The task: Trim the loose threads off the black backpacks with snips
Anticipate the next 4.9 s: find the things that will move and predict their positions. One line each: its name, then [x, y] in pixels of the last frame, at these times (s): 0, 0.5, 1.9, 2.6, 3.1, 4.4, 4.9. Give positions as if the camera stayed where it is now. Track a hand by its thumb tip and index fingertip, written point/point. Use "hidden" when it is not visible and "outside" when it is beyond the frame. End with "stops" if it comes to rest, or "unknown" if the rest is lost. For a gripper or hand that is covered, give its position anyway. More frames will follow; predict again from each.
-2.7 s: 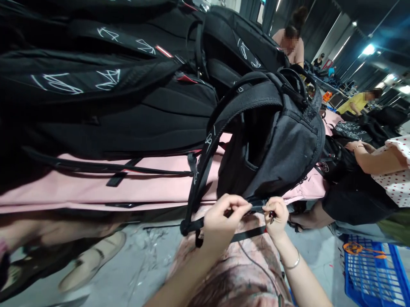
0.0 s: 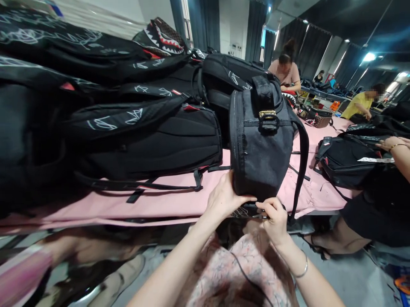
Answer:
black backpack with white scribble print: [261, 145] [266, 139] [270, 139] [270, 138] [271, 137] [267, 137] [255, 136]
red-handled thread snips: [261, 217] [262, 220] [267, 221] [270, 209] [268, 209] [268, 215] [260, 221]
left hand: [253, 194]/[238, 174] [252, 183]/[241, 173] [246, 208]/[252, 210] [251, 209]/[254, 212] [254, 211]/[254, 215] [249, 210]/[253, 213] [242, 201]/[242, 207]
right hand: [268, 212]/[256, 204] [265, 213]/[257, 207] [267, 211]/[263, 213] [275, 211]/[271, 202] [274, 211]/[269, 204] [268, 214]/[262, 206] [261, 209]/[255, 214]

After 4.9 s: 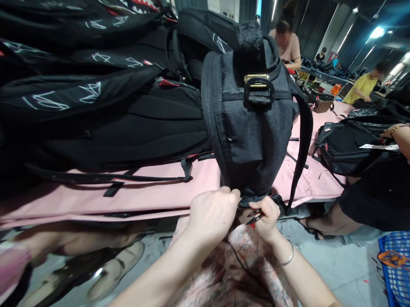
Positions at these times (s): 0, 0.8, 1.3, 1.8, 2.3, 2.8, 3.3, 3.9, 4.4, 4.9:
black backpack with white scribble print: [249, 119] [231, 111] [228, 109] [229, 109] [229, 110] [230, 111] [238, 114] [241, 116] [241, 114] [253, 116]
red-handled thread snips: [255, 217] [252, 217] [264, 212] [259, 207] [259, 208] [258, 208] [271, 209] [252, 221] [260, 207] [259, 200]
left hand: [234, 196]/[234, 203] [234, 199]/[234, 202] [234, 200]/[235, 200] [235, 200]/[235, 199] [235, 199]/[236, 199] [236, 199]/[237, 198] [235, 201]/[238, 202] [231, 208]/[237, 205] [233, 206]/[239, 210] [237, 204]/[240, 210]
right hand: [256, 204]/[250, 209] [254, 210]/[246, 211] [258, 212]/[260, 212] [255, 206]/[259, 210] [253, 207]/[257, 210] [252, 206]/[257, 207] [264, 205]/[263, 207] [257, 207]/[247, 207] [260, 206]/[256, 203] [268, 202]/[261, 196]

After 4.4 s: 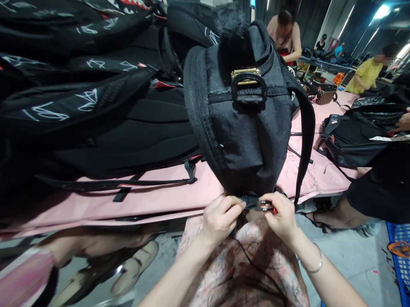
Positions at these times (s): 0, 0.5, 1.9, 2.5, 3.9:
black backpack with white scribble print: [238, 111] [251, 112] [251, 112] [242, 112] [236, 112]
red-handled thread snips: [265, 206] [263, 200] [262, 202] [266, 202] [263, 220]
left hand: [237, 206]/[243, 209] [240, 205]/[244, 210] [241, 208]/[246, 212] [242, 212]/[249, 214] [244, 212]/[247, 208]
right hand: [264, 205]/[260, 202] [272, 201]/[265, 196] [268, 202]/[262, 196] [274, 200]/[268, 204] [265, 207]/[257, 210]

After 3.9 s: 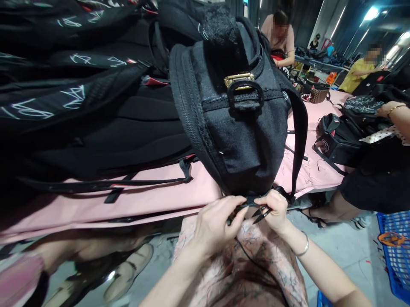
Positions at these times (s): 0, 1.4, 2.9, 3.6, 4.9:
black backpack with white scribble print: [232, 109] [220, 106] [243, 115] [239, 114] [235, 111]
red-handled thread snips: [261, 214] [252, 223] [260, 204] [263, 206] [266, 207]
left hand: [242, 207]/[245, 202] [233, 212]/[240, 208] [237, 212]/[244, 211] stops
right hand: [262, 201]/[254, 205] [254, 207]/[248, 211] [263, 206]/[261, 205] [267, 208]/[265, 203] [262, 210]/[262, 200]

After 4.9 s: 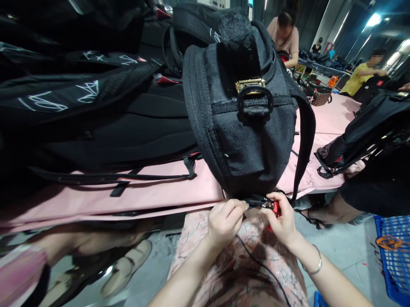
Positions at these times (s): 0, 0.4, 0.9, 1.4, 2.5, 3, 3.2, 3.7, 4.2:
black backpack with white scribble print: [242, 111] [231, 106] [226, 102] [220, 103] [240, 145] [242, 173] [232, 165] [250, 186] [254, 187]
red-handled thread snips: [269, 205] [254, 219] [252, 219] [250, 220] [237, 214] [291, 225] [257, 241] [292, 237] [260, 210]
left hand: [242, 208]/[247, 208] [240, 204]/[244, 198] [237, 200]/[237, 203] [230, 198]/[234, 196] [211, 205]/[210, 190] unknown
right hand: [265, 207]/[265, 197] [259, 205]/[250, 207] [256, 204]/[248, 208] [256, 204]/[246, 209] [252, 211]/[239, 202] [282, 217]/[277, 222] [253, 234]/[251, 239] [282, 208]/[277, 202] [277, 183]/[263, 179]

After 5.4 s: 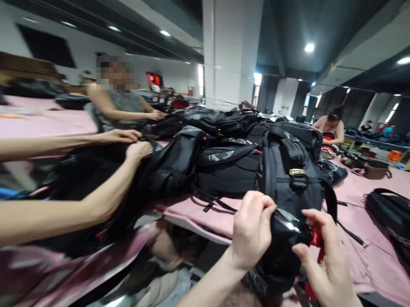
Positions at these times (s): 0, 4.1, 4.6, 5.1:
black backpack with white scribble print: [287, 209] [278, 235] [266, 238] [242, 243]
red-handled thread snips: [306, 235] hidden [297, 265] [281, 268]
right hand: [301, 237]/[305, 216] [323, 270]/[320, 276] [289, 255]/[295, 274] outside

